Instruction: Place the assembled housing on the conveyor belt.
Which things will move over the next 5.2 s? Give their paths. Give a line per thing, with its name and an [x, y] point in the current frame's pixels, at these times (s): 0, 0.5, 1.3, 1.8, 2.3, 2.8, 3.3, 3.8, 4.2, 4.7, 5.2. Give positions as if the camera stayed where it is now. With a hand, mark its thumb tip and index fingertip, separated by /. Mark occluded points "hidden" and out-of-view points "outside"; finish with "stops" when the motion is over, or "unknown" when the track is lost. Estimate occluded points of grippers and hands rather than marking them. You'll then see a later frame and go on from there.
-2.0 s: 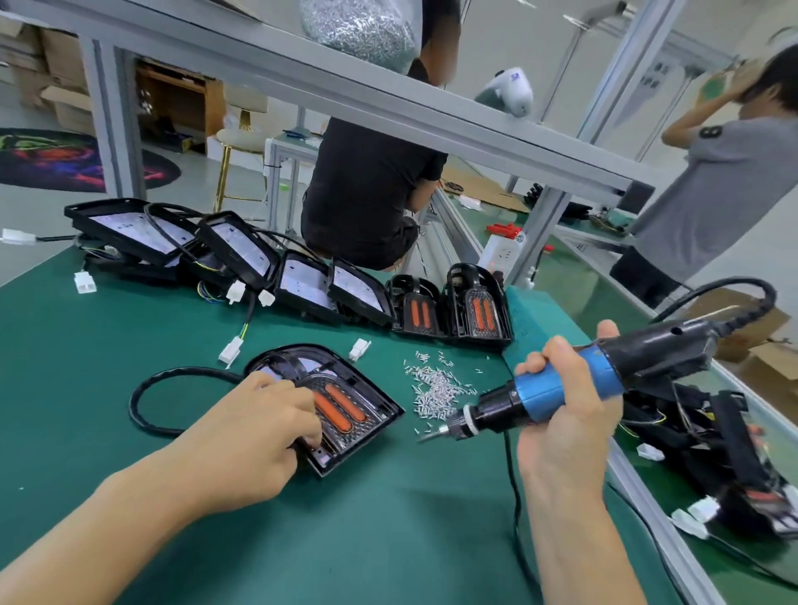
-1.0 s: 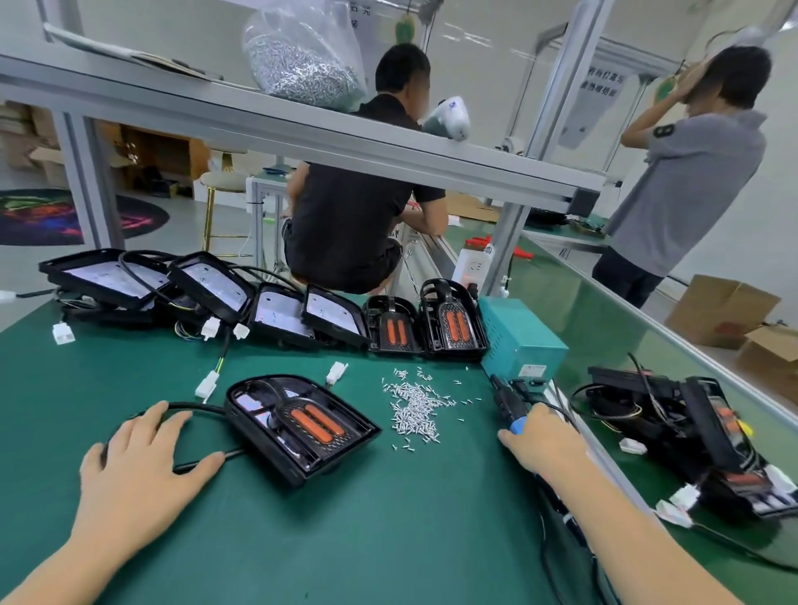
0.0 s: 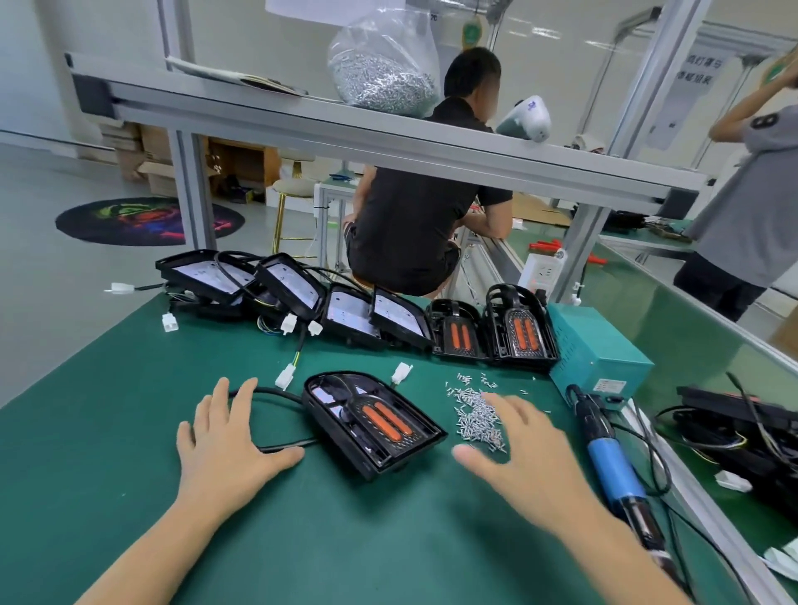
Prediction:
assembled black lamp housing with orange strips: [372, 420] [360, 421] [377, 410] [362, 405] [362, 399] [357, 390] [386, 371] [499, 393] [654, 436] outside outside
left hand: [302, 441]/[249, 372] [308, 440]/[270, 375] [344, 419]/[343, 433] [350, 422]/[355, 400] [337, 396]/[351, 387] [322, 381]/[343, 372] [356, 370]/[372, 360] [467, 379]/[484, 379] [602, 403]/[617, 415] outside outside
right hand: [452, 445]/[479, 387] [345, 476]/[377, 390] [341, 476]/[394, 416] [372, 495]/[373, 411] [405, 411]/[413, 380] [405, 406]/[418, 349] [440, 400]/[400, 406] [506, 450]/[547, 395] [643, 499]/[695, 446] outside outside

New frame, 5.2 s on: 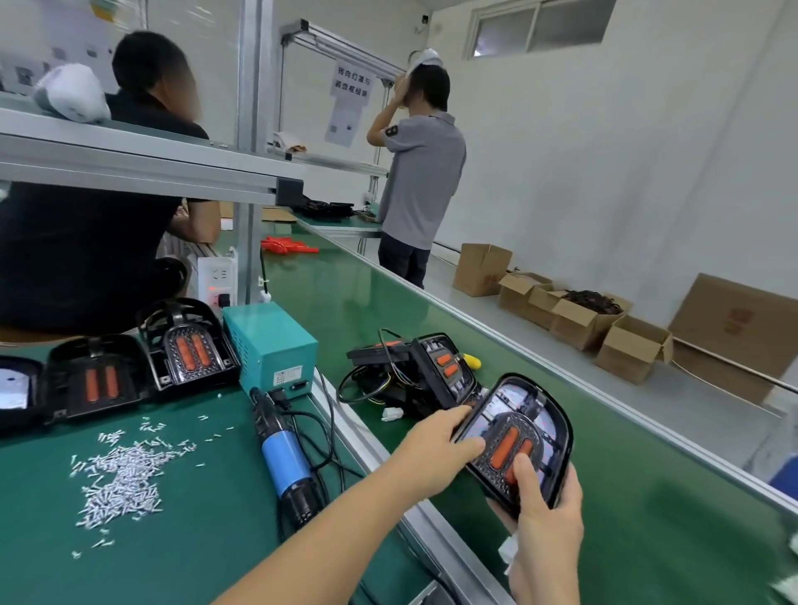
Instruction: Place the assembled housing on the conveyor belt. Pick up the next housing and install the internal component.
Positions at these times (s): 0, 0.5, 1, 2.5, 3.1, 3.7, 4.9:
assembled black lamp housing with orange strips: [516, 443] [533, 455] [522, 451] [509, 469] hidden hidden hidden
black housing with white LED board and cable: [12, 390] [12, 390] [12, 390] [12, 390] [12, 390] [12, 390] [9, 308]
left hand: [484, 437]/[480, 408] [481, 493]/[495, 442] [472, 509]/[481, 448] [92, 558]/[169, 444] outside outside outside
right hand: [516, 453]/[552, 444] [534, 462]/[568, 467] [523, 464]/[556, 458] [187, 496]/[205, 435] outside outside outside

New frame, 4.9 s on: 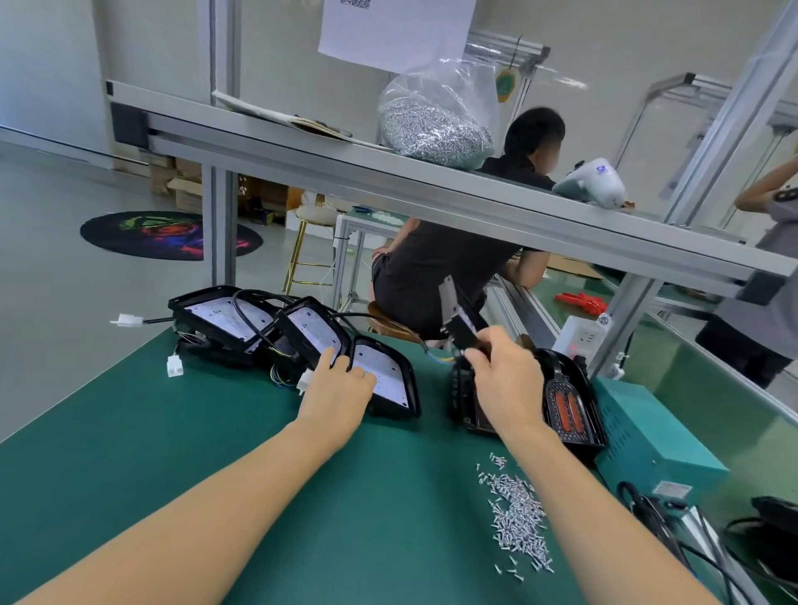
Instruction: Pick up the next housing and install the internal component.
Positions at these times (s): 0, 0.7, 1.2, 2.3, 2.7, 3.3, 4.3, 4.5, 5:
black housing with white LED board and cable: [461, 327] [416, 383] [415, 417] [366, 550] [370, 545] [401, 516] [405, 532] [415, 526] [410, 534]
left hand: [342, 389]/[360, 374] [383, 326]/[403, 338] [415, 386]/[437, 415] [326, 381]/[350, 352] [250, 434]/[265, 409] [227, 434]/[204, 424] [357, 474]/[349, 467] [364, 478]/[352, 488] [354, 473]/[338, 480]
right hand: [472, 345]/[477, 340] [457, 463]/[457, 453] [463, 508]/[468, 496] [488, 580]/[444, 587] [462, 570]/[445, 592] [447, 589]/[436, 589] [473, 602]/outside [468, 601]/outside [528, 475]/[508, 432]

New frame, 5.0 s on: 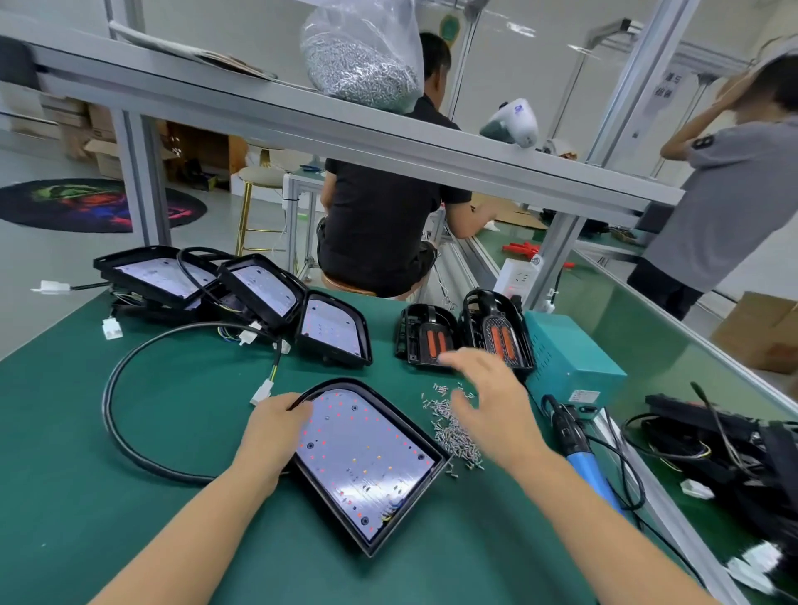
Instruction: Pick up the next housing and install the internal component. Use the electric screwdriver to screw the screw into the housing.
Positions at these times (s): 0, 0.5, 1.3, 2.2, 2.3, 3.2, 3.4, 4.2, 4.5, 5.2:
blue and black electric screwdriver: [590, 476] [590, 476] [590, 476] [590, 476] [590, 476] [590, 476] [590, 476] [589, 486] [582, 463] [615, 418]
black housing with white LED board and cable: [365, 460] [362, 462] [363, 459] [350, 470] [347, 475] [345, 461] [339, 462] [352, 476] stops
black inner insert with two orange strips: [497, 332] [490, 326] [485, 324] [400, 401] [388, 411] [351, 469] [347, 470] [356, 478] stops
left hand: [306, 409]/[289, 414] [305, 380]/[288, 399] [299, 395]/[294, 408] [301, 388]/[306, 397] [301, 388]/[318, 401] [310, 405]/[329, 416] [328, 407]/[311, 403] [355, 401]/[339, 359] [443, 428]/[449, 427] [433, 470]/[439, 461]
right hand: [459, 392]/[441, 357] [465, 342]/[509, 320] [465, 344]/[501, 322] [374, 426]/[413, 374] [362, 440]/[402, 380] [313, 512]/[359, 432] [311, 507]/[355, 431] [563, 491]/[595, 490] [561, 476]/[578, 479] [580, 385]/[579, 370]

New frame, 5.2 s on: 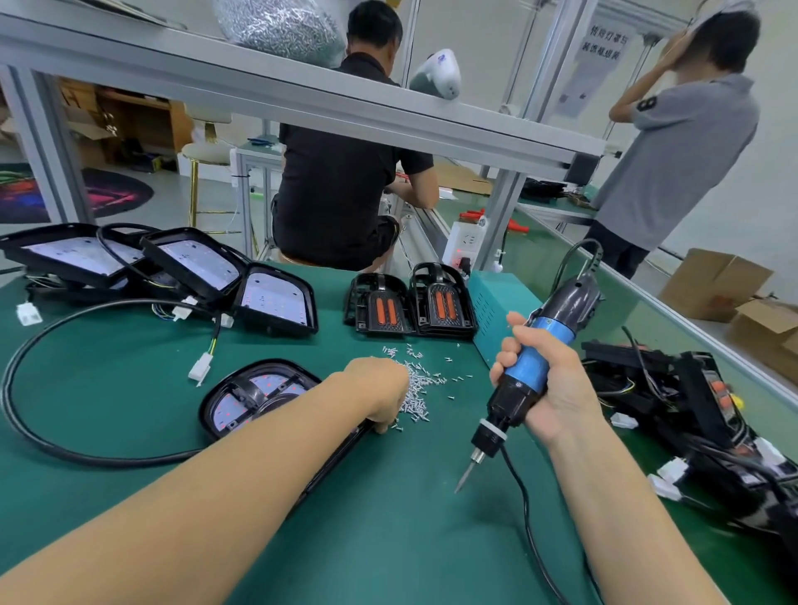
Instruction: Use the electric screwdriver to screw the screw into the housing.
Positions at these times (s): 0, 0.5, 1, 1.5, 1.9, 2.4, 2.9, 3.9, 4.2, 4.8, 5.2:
blue and black electric screwdriver: [536, 357] [551, 337] [480, 287] [458, 278] [454, 281] [452, 282] [450, 291] [421, 301] [425, 303] [368, 302] [356, 303]
black housing with white LED board and cable: [281, 418] [281, 418] [281, 418] [281, 418] [281, 418] [281, 418] [281, 418] [281, 418] [281, 418] [300, 433] [305, 435]
small silver screw: hidden [394, 386] [315, 370] [299, 365] [299, 368] [300, 369] [295, 363] [286, 364] [276, 360] [269, 377] [264, 384]
left hand: [379, 425]/[384, 417] [398, 383]/[400, 385] [309, 378]/[318, 368] [294, 376]/[307, 366] [295, 379]/[306, 369] [297, 380]/[308, 370] [295, 372]/[300, 362] [281, 374]/[292, 363] [268, 359]/[277, 341] [286, 402]/[241, 343] [287, 404]/[249, 348]
right hand: [506, 330]/[506, 317] [525, 302]/[529, 283] [473, 249]/[485, 236] [449, 239]/[469, 225] [445, 242]/[464, 225] [443, 243]/[460, 224] [443, 255]/[460, 234] [411, 275]/[440, 245] [411, 274]/[439, 250] [356, 286]/[386, 258] [346, 288]/[371, 261]

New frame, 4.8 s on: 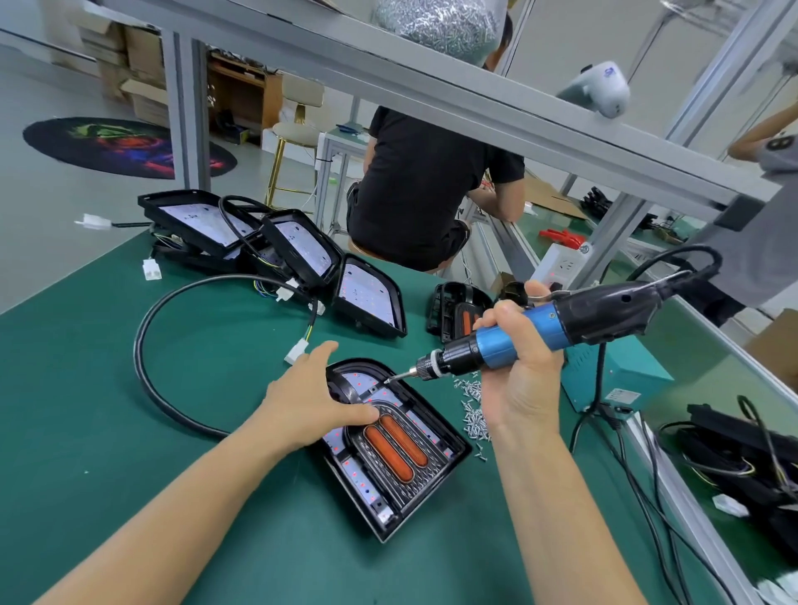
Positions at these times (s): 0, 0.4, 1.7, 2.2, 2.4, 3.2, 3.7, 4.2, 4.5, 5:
blue and black electric screwdriver: [521, 336] [506, 333] [466, 320] [464, 326] [503, 330] [680, 411] [686, 418] [695, 419] [711, 408] [673, 378]
small silver screw: [380, 384] [372, 390] [367, 396] hidden hidden hidden hidden hidden hidden hidden
small silver screw: hidden hidden hidden hidden hidden hidden hidden hidden [472, 371] [431, 382]
left hand: [381, 409]/[339, 337] [382, 411]/[345, 343] [385, 408]/[348, 345] [383, 413]/[356, 378] [384, 414]/[344, 354] [466, 386]/[476, 388] [459, 391]/[465, 396] [475, 383]/[472, 388] [470, 377]/[470, 369] [424, 394]/[434, 381]
right hand: [488, 309]/[523, 284] [472, 307]/[505, 283] [426, 310]/[457, 289] [423, 317]/[445, 280] [471, 304]/[503, 274] [659, 367]/[701, 363] [661, 373]/[705, 369] [668, 375]/[713, 367] [681, 360]/[730, 355] [653, 330]/[692, 312]

